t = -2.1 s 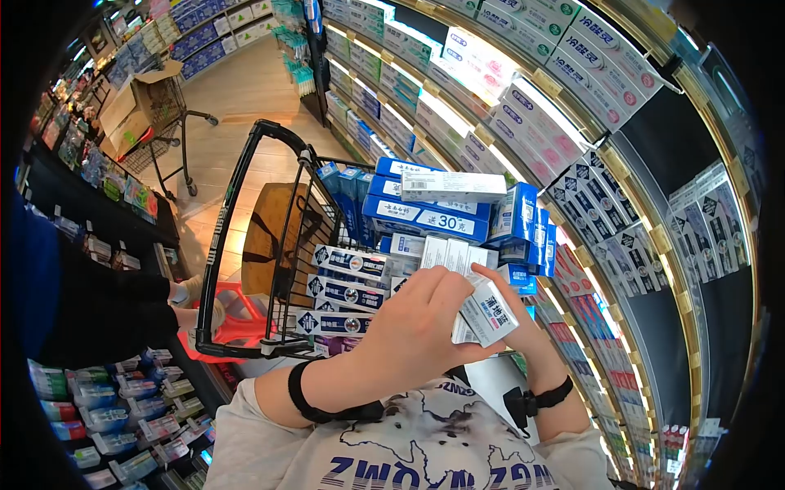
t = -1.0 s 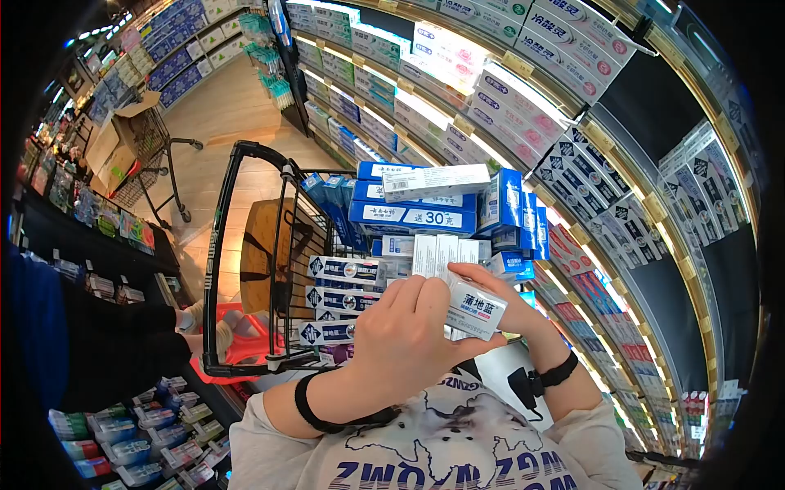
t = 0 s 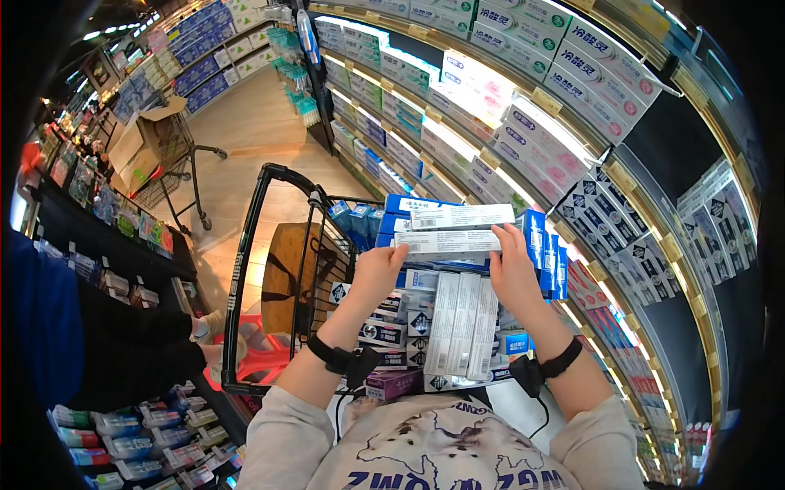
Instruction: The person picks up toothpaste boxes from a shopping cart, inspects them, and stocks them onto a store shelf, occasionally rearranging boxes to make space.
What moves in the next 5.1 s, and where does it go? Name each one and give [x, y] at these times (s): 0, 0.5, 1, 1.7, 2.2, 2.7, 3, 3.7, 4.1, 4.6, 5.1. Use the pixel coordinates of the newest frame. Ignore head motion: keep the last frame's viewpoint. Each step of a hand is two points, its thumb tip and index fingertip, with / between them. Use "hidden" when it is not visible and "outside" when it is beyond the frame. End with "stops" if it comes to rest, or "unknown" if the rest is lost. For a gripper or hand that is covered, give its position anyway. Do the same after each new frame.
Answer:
white and navy toothpaste box: [385, 303] [385, 303] [369, 301] [443, 345] [473, 341] [472, 335] [471, 332] [457, 282] [473, 314] [481, 321] [461, 216]
left hand: [407, 246]/[397, 266] [410, 248]/[399, 259] [353, 303]/[368, 279] [407, 360]/[434, 318] [400, 364]/[409, 313] [405, 344]/[402, 307] [404, 339]/[402, 303] [418, 306]/[404, 275] [473, 345]/[454, 311] [488, 349]/[461, 317] [369, 299]/[360, 280]
right hand: [494, 254]/[497, 227] [489, 262]/[497, 231] [508, 310]/[502, 286] [462, 373]/[460, 325] [514, 368]/[519, 314] [536, 336]/[520, 305] [529, 338]/[519, 303] [505, 287]/[499, 263] [484, 324]/[485, 278] [491, 329]/[489, 287] [481, 231]/[473, 200]

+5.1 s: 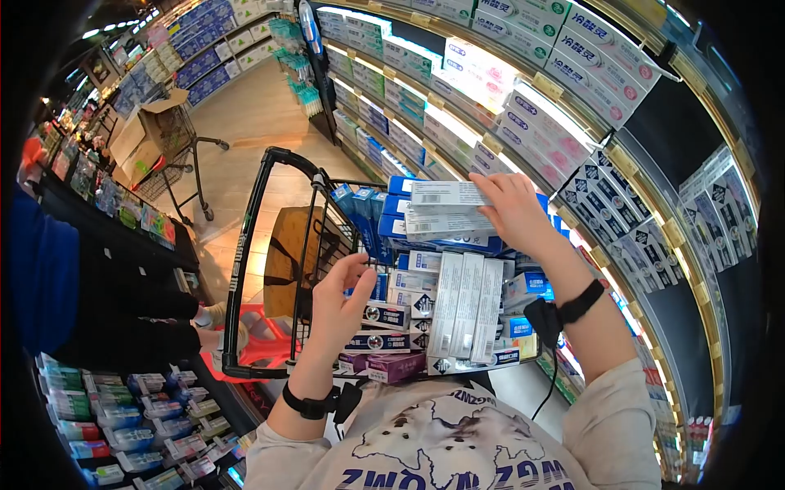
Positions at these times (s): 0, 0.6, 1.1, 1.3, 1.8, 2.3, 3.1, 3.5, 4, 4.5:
white and navy toothpaste box: [379, 314] [360, 315] [380, 307] [377, 294] [444, 304] [460, 292] [454, 310] [455, 311] [459, 310] [460, 281]
left hand: [372, 274]/[363, 257] [353, 326]/[350, 303] [377, 328]/[384, 295] [377, 319]/[378, 277] [409, 338]/[410, 259] [392, 332]/[379, 270] [384, 322]/[385, 291] [385, 322]/[386, 291] [390, 321]/[389, 292] [382, 325]/[377, 289]
right hand: [484, 209]/[476, 177] [478, 217]/[469, 180] [504, 304]/[494, 284] [488, 318]/[478, 295] [485, 333]/[485, 281] [512, 326]/[515, 271] [536, 300]/[508, 287] [534, 302]/[508, 287] [528, 302]/[508, 286] [512, 299]/[515, 269]

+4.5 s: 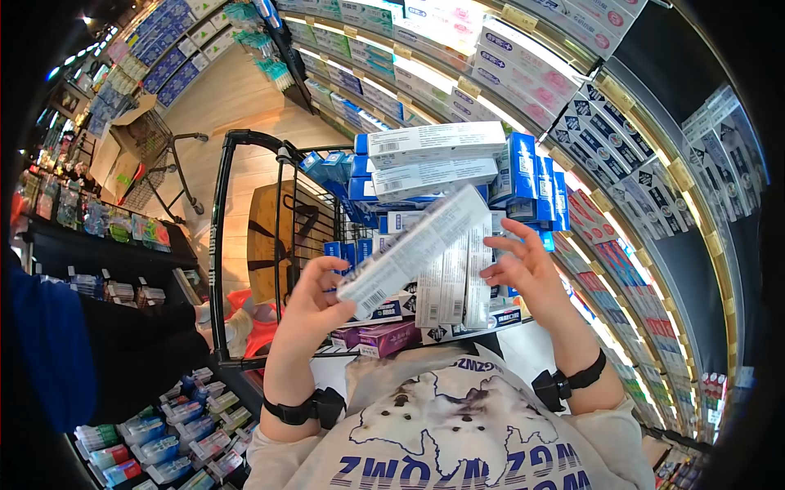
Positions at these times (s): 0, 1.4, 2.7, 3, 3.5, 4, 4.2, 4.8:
white and navy toothpaste box: [413, 251] [367, 303] [377, 267] [399, 274] [408, 276] [401, 238] stops
left hand: [351, 303]/[343, 263] [393, 280]/[380, 295] [379, 303]/[374, 277] [405, 300]/[394, 282] [411, 295]/[401, 285] [335, 317]/[336, 295] [340, 327]/[341, 303] [327, 324]/[339, 289]
right hand: [501, 258]/[503, 222] [421, 318]/[387, 270] [480, 288]/[470, 261] [497, 290]/[499, 260] [493, 292]/[498, 257] [503, 284]/[498, 258] [498, 284]/[492, 261] [494, 285]/[486, 264]

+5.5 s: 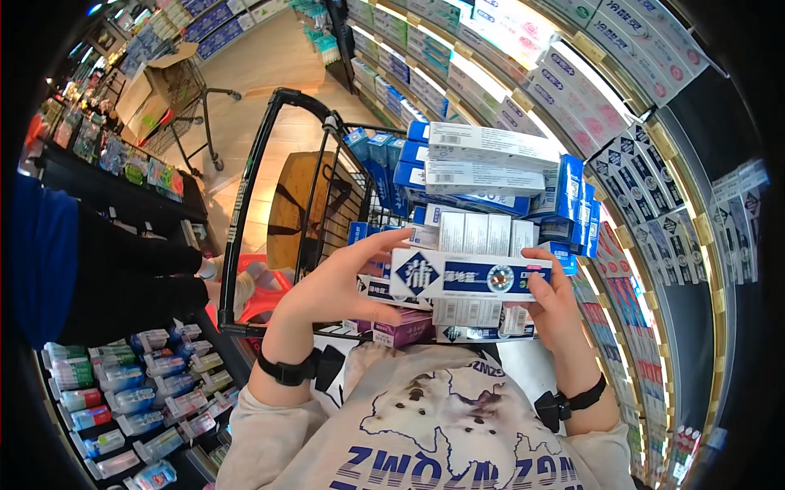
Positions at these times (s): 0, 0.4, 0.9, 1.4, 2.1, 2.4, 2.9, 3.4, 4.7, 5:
white and navy toothpaste box: [471, 277] [496, 273] [501, 269] [530, 297] [521, 258] [508, 250] [510, 260] [481, 271] [532, 252] [532, 252]
left hand: [404, 311]/[412, 235] [439, 306]/[441, 240] [459, 301]/[447, 230] [507, 332]/[532, 269] [492, 288]/[492, 228] [434, 264]/[436, 211] [433, 281]/[433, 228] [446, 320]/[442, 267] [361, 270]/[358, 253] [352, 295]/[363, 273]
right hand: [529, 276]/[521, 254] [555, 268]/[536, 245] [565, 267]/[539, 251] [557, 265]/[527, 250] [565, 264]/[530, 256] [577, 272]/[552, 248] [579, 276]/[558, 246] [531, 272]/[530, 231] [530, 277]/[548, 247] [492, 293]/[488, 260]

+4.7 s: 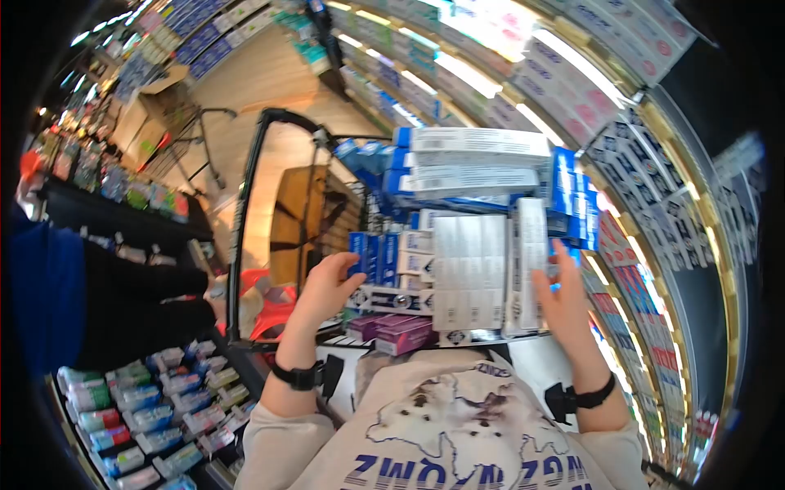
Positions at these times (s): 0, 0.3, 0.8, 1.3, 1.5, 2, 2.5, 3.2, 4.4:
white and navy toothpaste box: [395, 300] [400, 297] [399, 293] [393, 294] [389, 295] [405, 307] [429, 304] [431, 295] [448, 283]
left hand: [369, 276]/[365, 259] [363, 301]/[373, 279] [350, 295]/[360, 271] [350, 311]/[358, 277] [346, 313]/[352, 278] [341, 334]/[346, 287] [356, 322]/[368, 272] [363, 316]/[364, 264] [356, 278]/[371, 255]
right hand: [539, 277]/[556, 245] [497, 297]/[491, 264] [477, 320]/[466, 296] [486, 321]/[477, 298] [488, 322]/[479, 299] [480, 332]/[483, 268] [499, 329]/[503, 280] [497, 323]/[503, 271] [534, 278]/[515, 259]

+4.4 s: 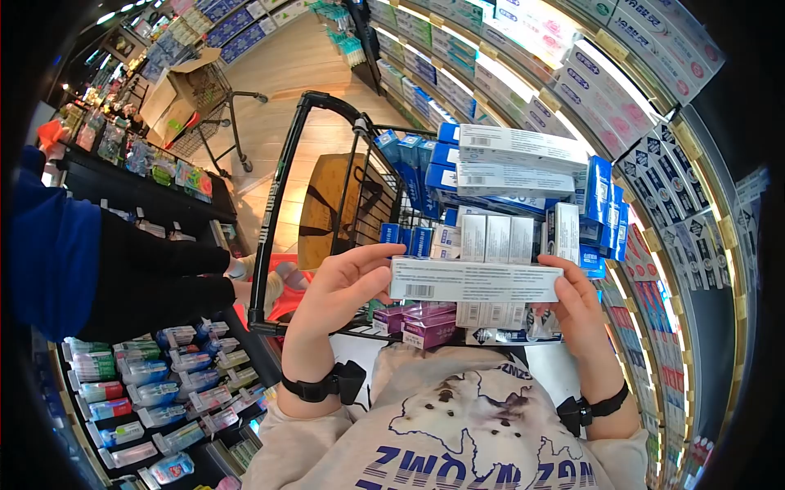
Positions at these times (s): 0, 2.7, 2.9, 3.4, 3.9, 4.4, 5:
white and navy toothpaste box: [476, 281] [659, 230] [684, 220] [746, 195] hidden hidden hidden
left hand: [387, 270]/[403, 248] [613, 263]/[588, 207] [638, 255]/[613, 168] [718, 180]/[693, 101] [753, 174]/[726, 95] unknown
right hand: [558, 279]/[540, 261] [692, 239]/[676, 215] [725, 233]/[710, 209] unknown

